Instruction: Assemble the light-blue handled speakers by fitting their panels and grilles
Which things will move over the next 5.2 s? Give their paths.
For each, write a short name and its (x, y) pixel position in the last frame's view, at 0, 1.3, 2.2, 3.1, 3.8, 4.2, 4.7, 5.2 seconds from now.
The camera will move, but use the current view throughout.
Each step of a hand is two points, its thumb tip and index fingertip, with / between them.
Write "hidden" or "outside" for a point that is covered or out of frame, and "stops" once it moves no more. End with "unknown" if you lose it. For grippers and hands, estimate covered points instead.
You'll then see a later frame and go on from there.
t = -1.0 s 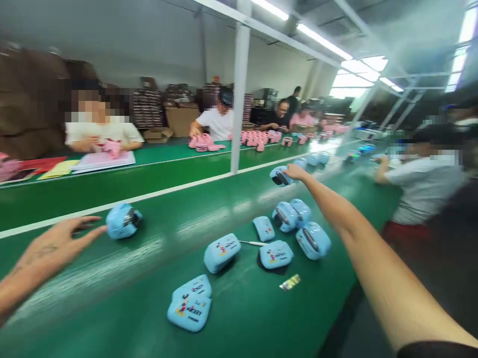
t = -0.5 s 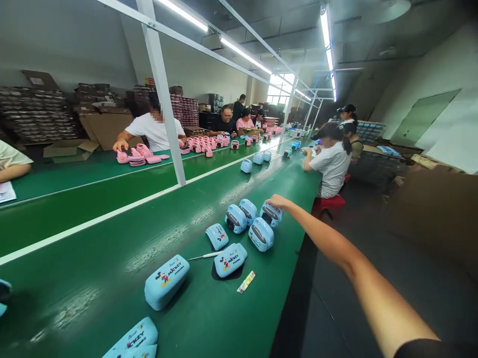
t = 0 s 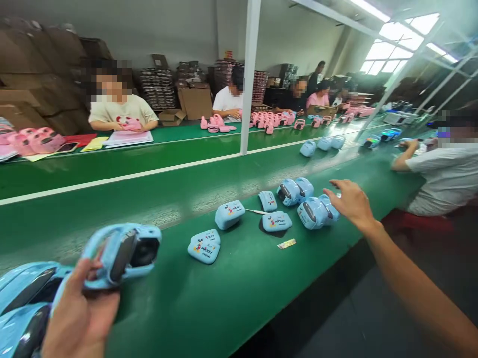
light-blue handled speaker: (119, 257) (114, 319) outside outside (151, 352) (153, 321) (155, 331) (160, 329)
light-blue Mickey grille panel: (203, 249) (213, 262) (171, 345) (173, 349) (180, 337) (160, 326) (158, 347) (164, 348)
left hand: (103, 262)/(99, 282) outside/(109, 295) outside/(134, 325) (143, 356)/(140, 327) (152, 335)/(147, 319) (136, 343)/(129, 318) outside/(132, 320) (145, 340)/(152, 315)
right hand: (319, 194)/(322, 189) (224, 252)/(208, 244) outside/(125, 337) outside/(126, 343) outside/(136, 328) (170, 324)/(184, 275) (164, 357)/(181, 275) outside/(177, 280)

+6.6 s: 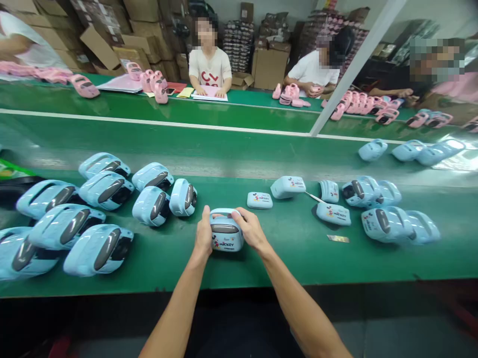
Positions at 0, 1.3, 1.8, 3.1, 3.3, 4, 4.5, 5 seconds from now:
light-blue handled speaker: (226, 231) (228, 178) hidden (212, 152) stops
light-blue handled speaker: (183, 197) (183, 197) (183, 197) (204, 223) (206, 222) (207, 234) (205, 235) (210, 232)
light-blue Mickey grille panel: (226, 241) (221, 184) hidden hidden hidden hidden hidden hidden
light-blue Mickey grille panel: (259, 200) (259, 200) (259, 200) (259, 200) (254, 198) (244, 211) (253, 204) (247, 210)
left hand: (209, 204)/(219, 219) (209, 211)/(207, 206) (221, 229)/(220, 227) (178, 223)/(193, 209) (182, 222)/(195, 209) (181, 230)/(206, 223) (184, 228)/(203, 223) (194, 223)/(201, 218)
right hand: (231, 210)/(230, 219) (221, 159)/(228, 171) unknown

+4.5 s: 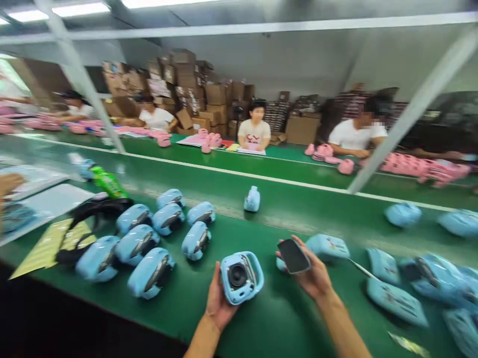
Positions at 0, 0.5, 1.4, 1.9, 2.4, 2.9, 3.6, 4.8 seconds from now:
light-blue handled speaker: (241, 276) (248, 274) (250, 279) (253, 279) (256, 277) (260, 259) (253, 260) (263, 206)
light-blue handled speaker: (196, 241) (196, 241) (196, 241) (196, 241) (196, 241) (196, 241) (196, 241) (212, 257)
light-blue Mickey grille panel: (294, 256) (293, 257) (269, 279) (269, 280) (271, 279) (265, 266) (256, 272) hidden
light-blue Mickey grille panel: (282, 264) (282, 264) (282, 264) (282, 264) (282, 264) (282, 264) (282, 264) (293, 250)
left hand: (224, 263)/(241, 263) (233, 261)/(237, 257) (246, 276)/(238, 256) (251, 279)/(240, 260) (251, 273)/(242, 260) (246, 274)/(237, 249) (231, 241)/(238, 251) (195, 245)/(208, 240)
right hand: (300, 249)/(292, 235) (310, 262)/(282, 242) (244, 330)/(248, 259) (248, 332)/(246, 262) (248, 330)/(244, 260) (258, 273)/(260, 250) (251, 275)/(253, 250) (290, 264)/(287, 240)

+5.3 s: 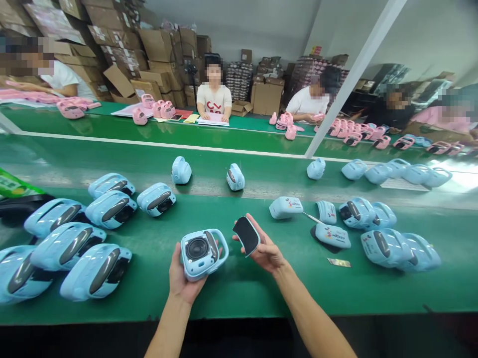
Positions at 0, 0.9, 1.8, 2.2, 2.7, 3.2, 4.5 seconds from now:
light-blue handled speaker: (203, 253) (201, 260) (201, 269) (199, 271) (208, 269) (210, 263) (206, 250)
light-blue Mickey grille panel: (246, 236) (241, 238) (216, 270) (215, 271) (223, 270) (225, 263) (217, 255)
left hand: (184, 244)/(198, 234) (184, 250)/(188, 242) (204, 259)/(199, 244) (205, 258)/(201, 246) (209, 254)/(208, 246) (211, 247)/(208, 241) (210, 263)/(193, 238)
right hand: (258, 247)/(246, 218) (244, 237)/(240, 224) (208, 308)/(202, 249) (212, 311)/(200, 256) (215, 312)/(201, 255) (217, 299)/(205, 244) (229, 248)/(225, 230)

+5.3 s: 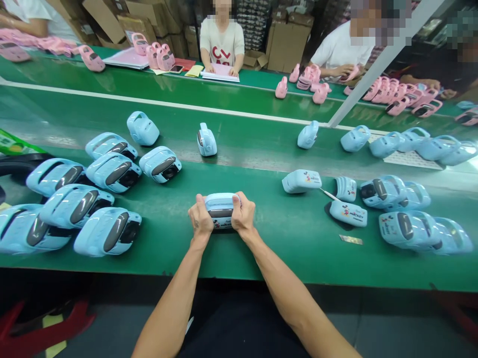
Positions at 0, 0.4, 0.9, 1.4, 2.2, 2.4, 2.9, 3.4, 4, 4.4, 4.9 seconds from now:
light-blue handled speaker: (220, 211) (228, 215) (237, 160) (186, 129) stops
light-blue handled speaker: (308, 134) (308, 134) (308, 134) (308, 134) (258, 158) (246, 206) (222, 215) (227, 216) (224, 222) (219, 228) (217, 232)
light-blue Mickey grille panel: (221, 223) (228, 217) (226, 176) (227, 141) hidden hidden hidden hidden hidden hidden hidden
light-blue Mickey grille panel: (304, 179) (304, 179) (304, 179) (304, 179) (304, 179) (304, 179) (301, 170) (302, 172) (236, 217) (233, 227) (233, 231)
left hand: (199, 193)/(214, 202) (211, 202)/(218, 195) (210, 198)/(202, 189) (209, 206)/(210, 204) (213, 190)/(214, 181) (203, 189)/(233, 184) (193, 203)/(217, 196) (197, 203)/(220, 200) (221, 215)/(215, 200) (215, 216)/(216, 204) (220, 225)/(211, 207)
right hand: (234, 196)/(230, 203) (251, 187)/(236, 198) (245, 153)/(236, 161) unknown

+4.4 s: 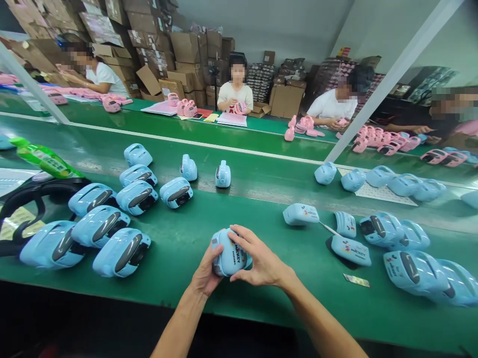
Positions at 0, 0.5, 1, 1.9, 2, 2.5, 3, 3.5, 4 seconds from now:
light-blue handled speaker: (228, 253) (226, 255) (226, 256) (228, 235) (227, 236) (224, 241) (228, 240) (225, 240) (219, 231)
light-blue Mickey grille panel: (239, 255) (239, 258) (239, 259) (227, 242) (225, 244) (222, 251) (226, 254) (224, 254) (218, 241)
left hand: (223, 243)/(224, 231) (228, 251)/(220, 234) (228, 247)/(220, 235) (223, 246)/(210, 227) (221, 251)/(211, 225) (216, 247)/(213, 230) (205, 239)/(215, 230) (210, 224)/(217, 233) (202, 213)/(213, 222)
right hand: (229, 288)/(227, 234) (230, 292)/(224, 240) (227, 291)/(220, 239) (235, 246)/(235, 230) (237, 251)/(238, 227) (231, 260)/(234, 226) (231, 261)/(234, 223) (237, 223)/(230, 233) (236, 212)/(223, 221)

